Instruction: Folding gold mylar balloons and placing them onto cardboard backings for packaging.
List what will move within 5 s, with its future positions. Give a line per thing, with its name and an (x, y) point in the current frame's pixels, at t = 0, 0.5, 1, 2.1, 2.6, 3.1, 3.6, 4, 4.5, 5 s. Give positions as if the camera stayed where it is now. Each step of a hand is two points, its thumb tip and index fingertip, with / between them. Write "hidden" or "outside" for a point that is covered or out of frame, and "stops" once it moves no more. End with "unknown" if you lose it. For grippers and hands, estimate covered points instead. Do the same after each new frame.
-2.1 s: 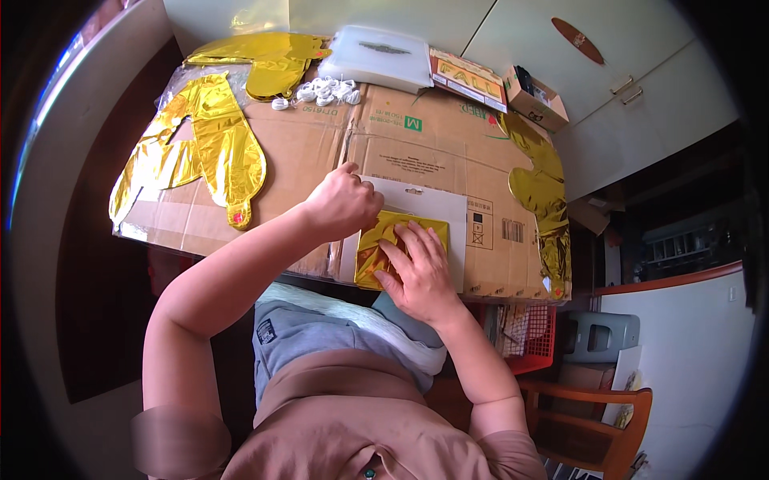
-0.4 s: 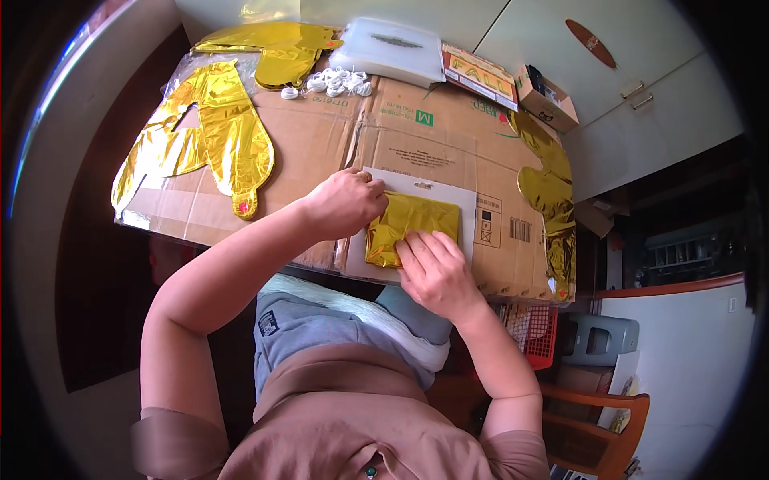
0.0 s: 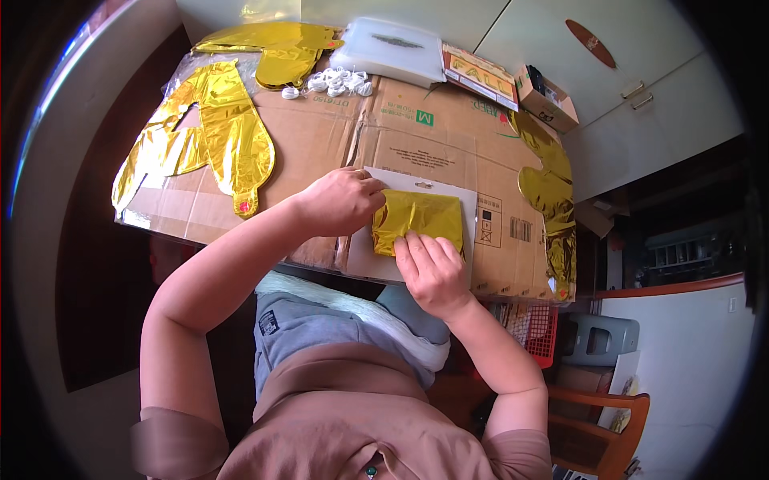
left hand: (369, 210)/(371, 203) (376, 260)/(382, 247) (373, 255)/(380, 245) (360, 255)/(380, 238) (370, 253)/(385, 237) (369, 255)/(383, 239) (375, 277)/(387, 256) (370, 286)/(382, 273) (386, 263)/(382, 254) (393, 262)/(395, 226)
right hand: (406, 259)/(404, 238) (404, 257)/(403, 240) (427, 264)/(422, 244) (425, 259)/(427, 247) (425, 256)/(424, 243) (433, 258)/(432, 241) (438, 257)/(441, 245) (444, 253)/(445, 235) (441, 250)/(446, 236) (448, 251)/(463, 223)

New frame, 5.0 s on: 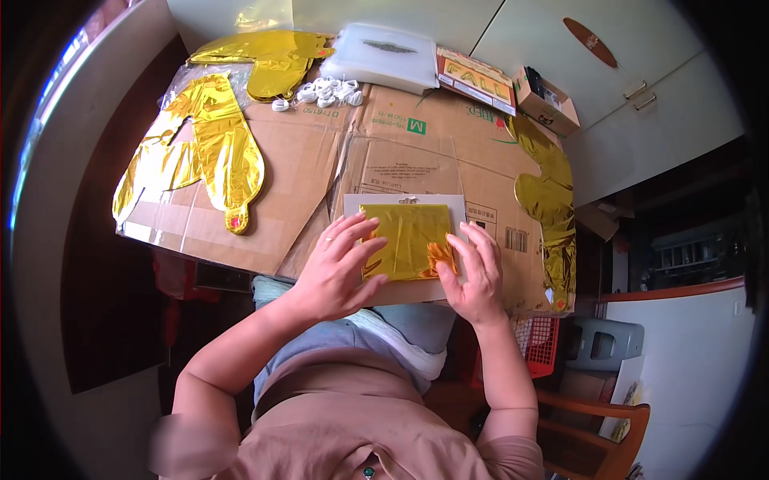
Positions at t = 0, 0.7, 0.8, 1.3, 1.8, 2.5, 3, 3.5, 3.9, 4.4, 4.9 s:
folded gold mylar balloon: (406, 241) (399, 273) (396, 288) (392, 297) (392, 289) (399, 285) (385, 288) (385, 288) (374, 266) (374, 255) (376, 241)
FALL printed cardboard backing: (405, 248) (398, 280) (396, 294) (391, 303) (391, 295) (397, 293) (386, 296) (385, 296) (374, 276) (374, 264) (372, 246)
clear plastic packaging bag: (405, 192) (389, 225) (386, 238) (385, 246) (384, 240) (392, 235) (371, 236) (375, 239) (373, 242) stops
left hand: (381, 276)/(382, 240) (352, 312)/(365, 307) (358, 319)/(371, 311) (355, 315)/(366, 304) (348, 303)/(361, 294) (367, 299)/(377, 292) (364, 304)/(374, 293) (362, 297)/(381, 283) (360, 309)/(368, 291) (367, 310)/(374, 307) (368, 313)/(379, 317)
right hand: (438, 264)/(453, 236) (424, 259)/(430, 212) (418, 280)/(426, 224) (394, 352)/(388, 322) (402, 327)/(389, 307) (402, 325)/(393, 305) (390, 326)/(380, 301) (391, 327)/(377, 300) (385, 323)/(372, 304) (388, 321)/(387, 316) (377, 305)/(381, 302)

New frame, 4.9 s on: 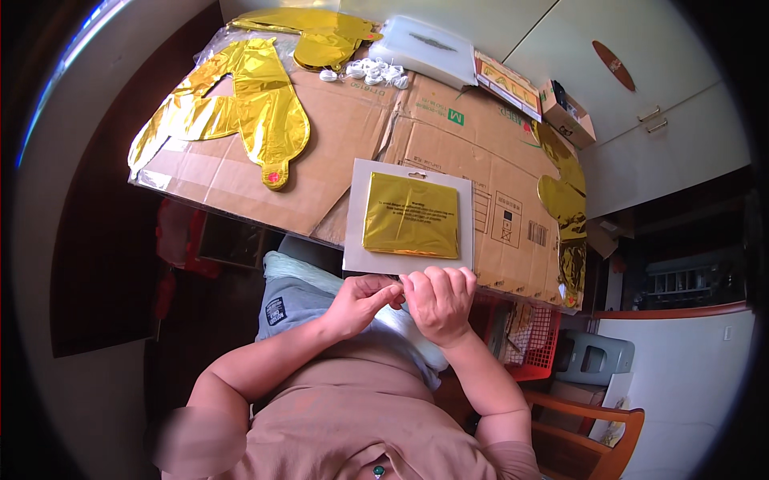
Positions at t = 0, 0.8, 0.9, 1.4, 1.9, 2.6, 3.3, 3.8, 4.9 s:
folded gold mylar balloon: (412, 216) (408, 211) (407, 209) (414, 210) (410, 217) (406, 217) (423, 192) stops
FALL printed cardboard backing: (408, 221) (404, 215) (403, 214) (411, 214) (407, 219) (406, 220) (422, 194) stops
clear plastic packaging bag: (408, 218) (404, 215) (403, 214) (411, 214) (407, 219) (406, 220) (422, 194) stops
left hand: (397, 287)/(405, 294) (393, 283)/(402, 289) (391, 284)/(399, 290) (391, 227)/(393, 195) (407, 265)/(408, 193) (402, 274)/(399, 191) (420, 206)/(424, 152) (428, 227)/(443, 166) (426, 245)/(452, 212)
right hand: (407, 279)/(414, 275) (405, 271)/(427, 238) (403, 270)/(425, 238) (404, 271)/(420, 247) (410, 277)/(420, 259) (405, 233)/(437, 189) (423, 211)/(455, 170) (442, 242)/(468, 195) (576, 128)/(577, 127)

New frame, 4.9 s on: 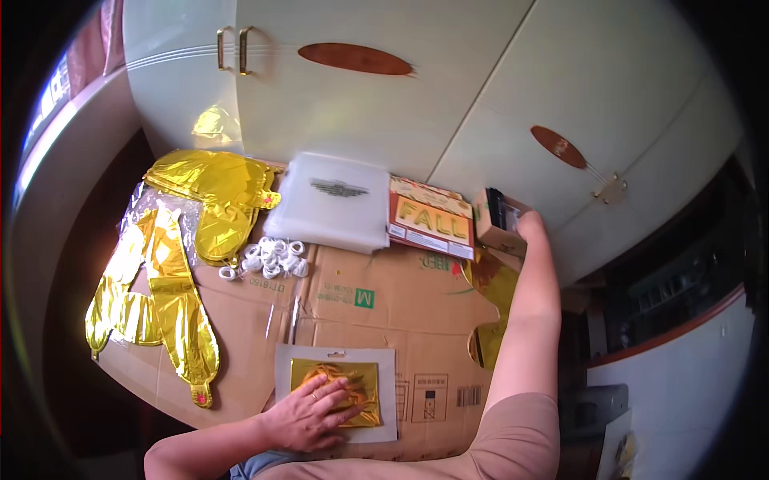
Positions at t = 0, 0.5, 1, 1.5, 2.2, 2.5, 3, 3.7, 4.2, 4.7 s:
thin white plastic straw: hidden (508, 207) (434, 404) (373, 471) (393, 419) (388, 431) stops
left hand: (344, 439)/(364, 409) (343, 440)/(361, 409) (340, 444)/(345, 413) (337, 427)/(341, 418) (338, 438)/(341, 422) (337, 437)/(341, 428) (346, 436)/(357, 429) stops
right hand: (517, 223)/(519, 221) (516, 206)/(516, 207) (458, 393)/(452, 384) (384, 468)/(379, 464) (396, 426)/(407, 408) (404, 456)/(408, 450) (397, 455)/(402, 453) (397, 459)/(402, 460) (398, 457)/(403, 454) outside

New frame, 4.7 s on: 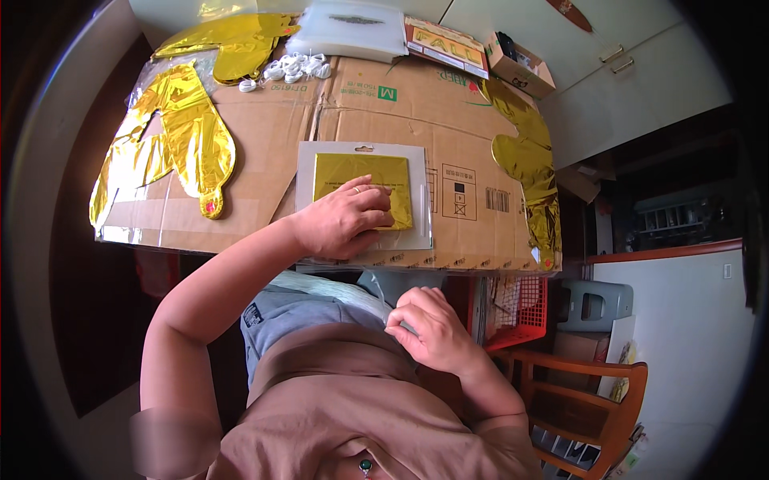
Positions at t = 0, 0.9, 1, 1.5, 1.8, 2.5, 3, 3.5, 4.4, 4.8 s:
folded gold mylar balloon: (363, 192) (358, 194) (359, 194) (356, 194) (361, 194) (359, 195) (360, 195) (363, 198) (359, 195) (357, 217)
FALL printed cardboard backing: (363, 197) (357, 198) (358, 197) (354, 198) (359, 198) (358, 198) (358, 199) (363, 201) (356, 199) (357, 219)
clear plastic packaging bag: (363, 197) (357, 198) (358, 197) (354, 198) (359, 198) (358, 198) (358, 199) (363, 201) (356, 199) (357, 219)
thin adhesive liner strip: (381, 292) (319, 282) (282, 281) hidden hidden hidden hidden hidden hidden hidden
left hand: (374, 237)/(389, 223) (307, 296)/(308, 291) (254, 297)/(254, 296) (169, 276)/(166, 273) (153, 270)/(140, 256) (299, 269)/(308, 244) (297, 244)/(289, 240) (298, 237)/(304, 202) (361, 259)/(347, 202) (331, 268)/(336, 227)
right hand: (391, 331)/(398, 325) (405, 245)/(400, 224) (405, 247)/(401, 226) (405, 249)/(400, 220) (405, 288)/(414, 247) (409, 268)/(410, 254) (414, 253)/(422, 253) (414, 257)/(444, 263) (359, 222)/(381, 178) (398, 245)/(423, 205)

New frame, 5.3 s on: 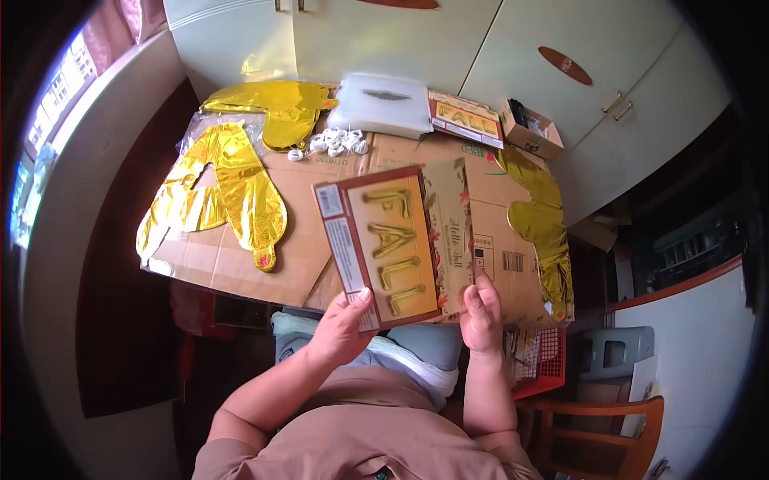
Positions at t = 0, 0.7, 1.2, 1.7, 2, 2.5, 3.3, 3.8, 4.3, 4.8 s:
FALL printed cardboard backing: (396, 246) (478, 301) (550, 356) (520, 357) (531, 354) hidden hidden hidden hidden hidden
clear plastic packaging bag: (396, 246) (478, 301) (550, 356) (520, 357) (531, 354) hidden hidden hidden hidden hidden
left hand: (364, 289)/(383, 276) (391, 329)/(407, 308) (321, 325)/(336, 309) (318, 330)/(330, 317) (334, 342)/(340, 334) (353, 316)/(354, 316) (360, 321)/(363, 318) (394, 341)/(412, 338) (397, 343)/(416, 336) (399, 340)/(418, 333)
right hand: (466, 287)/(458, 256) (526, 333)/(528, 331) (553, 369)/(554, 364) (520, 345)/(513, 346) (531, 354)/(535, 354) (512, 317)/(522, 318) (513, 350)/(511, 347) (506, 351)/(507, 350) (516, 360)/(519, 361) (517, 362)/(518, 362)

